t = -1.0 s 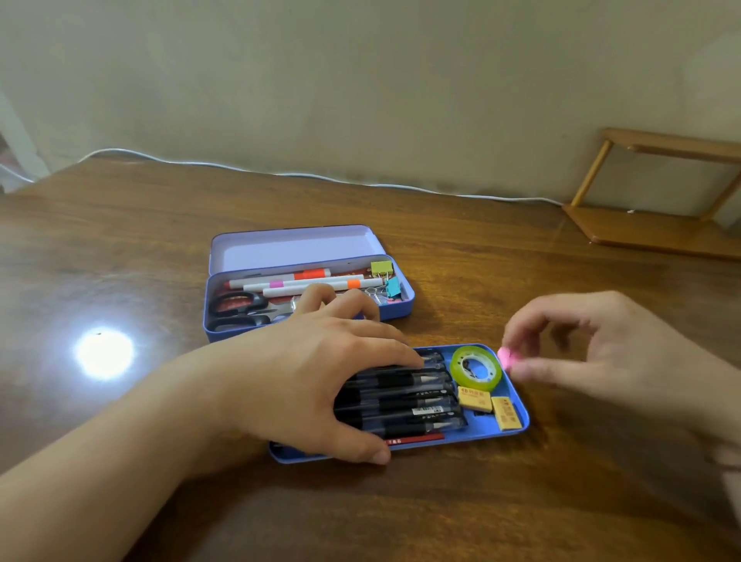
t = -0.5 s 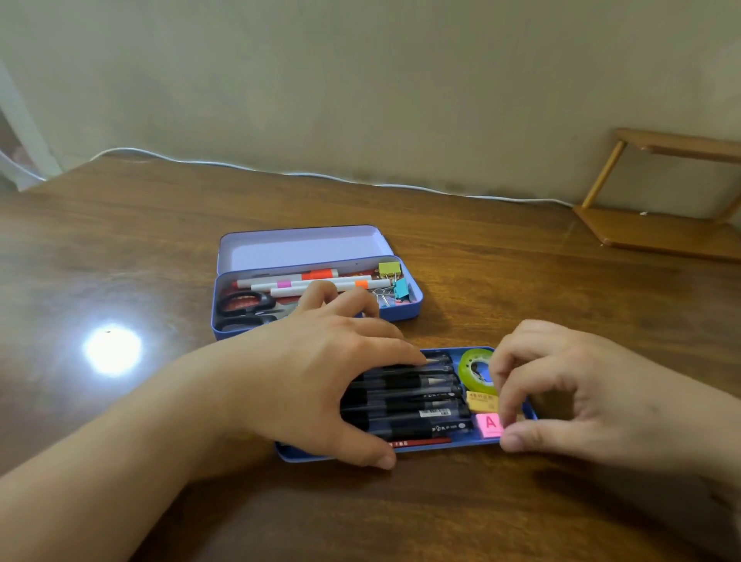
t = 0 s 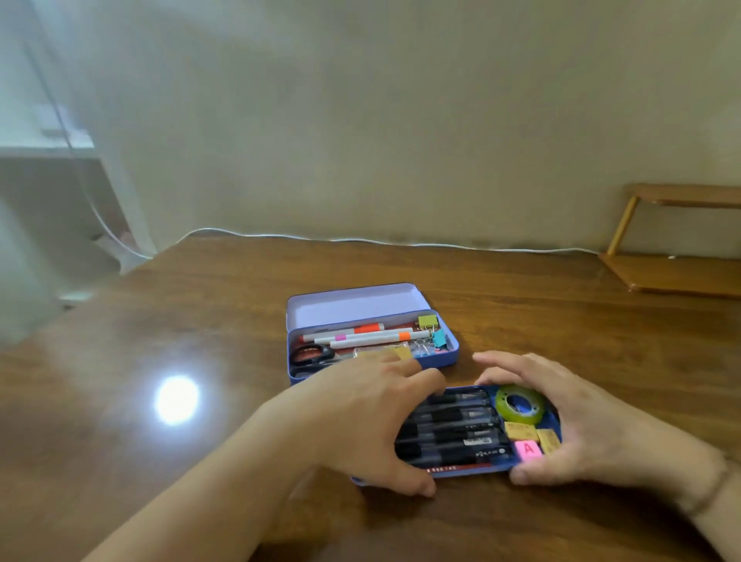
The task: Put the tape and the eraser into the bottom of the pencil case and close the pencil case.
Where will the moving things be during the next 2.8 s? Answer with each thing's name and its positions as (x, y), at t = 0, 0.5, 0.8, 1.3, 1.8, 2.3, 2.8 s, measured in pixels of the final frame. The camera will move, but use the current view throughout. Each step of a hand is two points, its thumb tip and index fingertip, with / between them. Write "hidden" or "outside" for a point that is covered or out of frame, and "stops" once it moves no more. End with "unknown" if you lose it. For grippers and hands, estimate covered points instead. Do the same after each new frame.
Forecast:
pink eraser: (528, 450) (468, 371) (427, 344) (423, 346) (427, 349) (427, 349) hidden
blue inner tray with pens: (456, 432) (395, 360) (365, 336) (364, 339) (367, 342) (371, 341) hidden
left hand: (438, 487)/(444, 391) (343, 408)/(344, 338) (327, 375)/(318, 322) (326, 376)/(312, 318) (331, 366)/(320, 300) (261, 280)/(264, 268) (344, 365)/(348, 319)
right hand: (506, 490)/(470, 357) (444, 399)/(423, 291) (410, 365)/(397, 269) (407, 359)/(390, 283) (405, 366)/(399, 290) (465, 261)/(445, 263) (418, 323)/(415, 304)

